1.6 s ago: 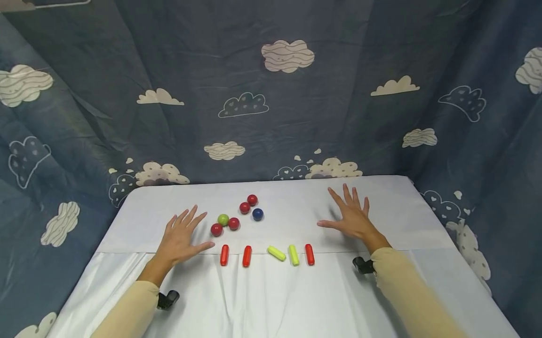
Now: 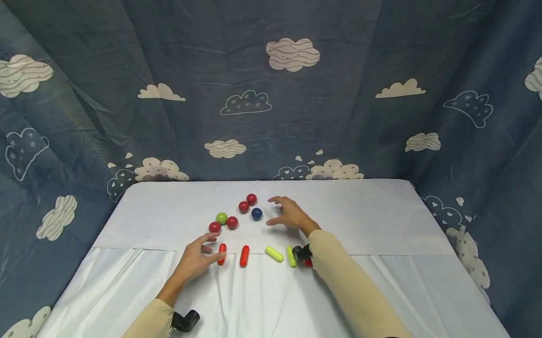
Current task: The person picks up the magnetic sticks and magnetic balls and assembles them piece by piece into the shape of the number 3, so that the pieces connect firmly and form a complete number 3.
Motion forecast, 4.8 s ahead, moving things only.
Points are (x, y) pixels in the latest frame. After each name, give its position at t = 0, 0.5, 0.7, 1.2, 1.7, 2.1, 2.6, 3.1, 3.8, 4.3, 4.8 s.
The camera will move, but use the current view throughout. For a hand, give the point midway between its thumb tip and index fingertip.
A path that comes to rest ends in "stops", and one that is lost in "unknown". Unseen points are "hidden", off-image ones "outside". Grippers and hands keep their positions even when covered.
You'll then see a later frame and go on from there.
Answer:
red magnetic stick: (222, 254) (222, 254) (222, 254) (222, 254) (221, 254) (222, 254) (222, 252) (220, 251) (233, 255) (253, 265) (270, 273)
left hand: (231, 243) (233, 244) (232, 245) (234, 248) (233, 249) (234, 249) (233, 248) (231, 247) (245, 254) (266, 267) (282, 275)
right hand: (275, 212) (268, 211) stops

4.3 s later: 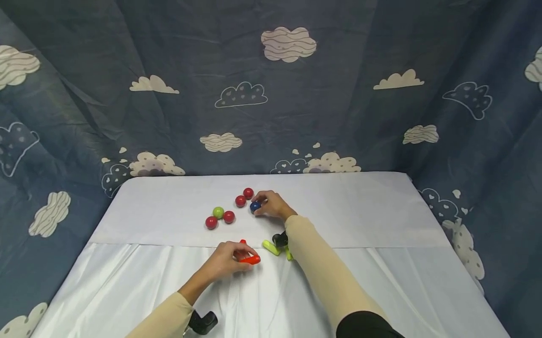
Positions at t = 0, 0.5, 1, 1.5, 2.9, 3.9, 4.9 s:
red magnetic stick: (250, 260) (267, 268) (273, 272) stops
blue magnetic ball: (255, 207) (255, 208) (255, 207) (256, 206) (269, 215) (290, 252) (293, 270)
left hand: (263, 261) (279, 269) (286, 273) stops
right hand: (262, 208) (261, 208) (261, 208) (262, 206) (275, 214) (295, 251) (298, 269)

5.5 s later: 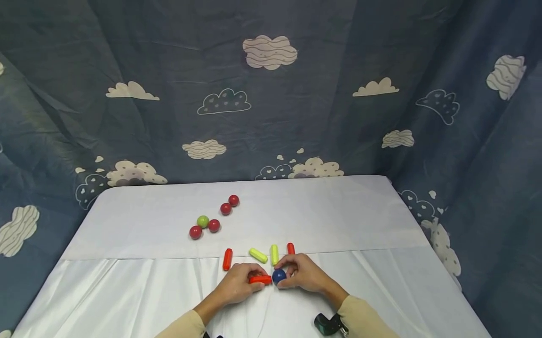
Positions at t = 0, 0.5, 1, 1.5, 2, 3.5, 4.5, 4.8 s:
red magnetic ball: (196, 232) (196, 232) (196, 232) (196, 232) (196, 232) (191, 233) (206, 247) (216, 255)
left hand: (274, 281) (274, 280) (269, 279) (246, 258) (213, 230) (201, 230) (218, 244) (227, 252)

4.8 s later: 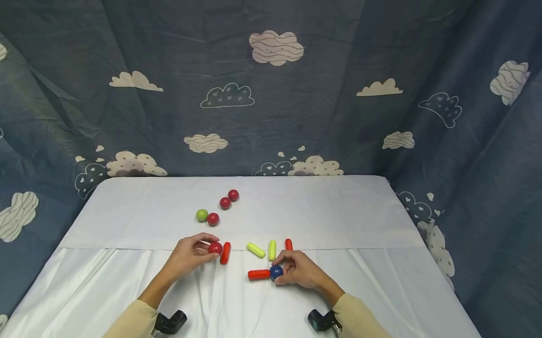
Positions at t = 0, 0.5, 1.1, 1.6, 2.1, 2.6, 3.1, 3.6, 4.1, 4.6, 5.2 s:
red magnetic ball: (215, 249) (226, 265) (235, 273) (239, 274) (240, 273) stops
left hand: (226, 247) (238, 264) (245, 272) (250, 273) (255, 272) (266, 271) stops
right hand: (282, 272) (282, 273) (282, 273) (282, 273) (282, 273) (281, 272) (282, 272) (288, 257) (279, 243) (277, 244) (280, 240)

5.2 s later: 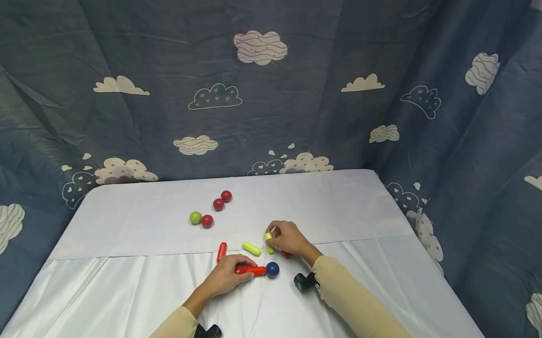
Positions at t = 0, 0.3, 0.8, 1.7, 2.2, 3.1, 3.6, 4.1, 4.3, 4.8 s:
red magnetic ball: (226, 196) (226, 196) (226, 196) (226, 196) (226, 196) (226, 196) (225, 196) (226, 195) (231, 195) (241, 198)
right hand: (274, 237) (275, 232) (277, 239) (277, 244) (276, 228) (243, 195) (234, 194) (234, 196) (237, 195) (247, 199)

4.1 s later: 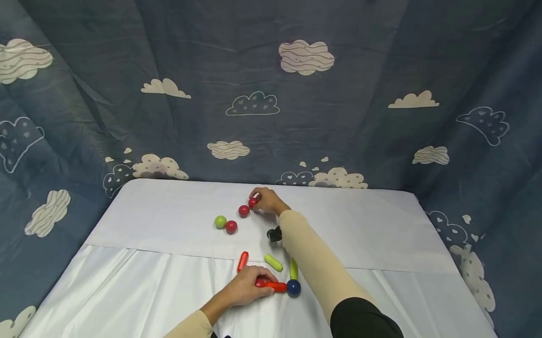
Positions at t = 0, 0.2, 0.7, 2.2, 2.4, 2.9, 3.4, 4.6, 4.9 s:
red magnetic ball: (253, 203) (258, 203) (268, 208) (291, 235) (292, 238) (295, 246) (295, 250) stops
right hand: (260, 203) (264, 203) (274, 209) (296, 233) (298, 235) (300, 242) (300, 247) (303, 249) (308, 254)

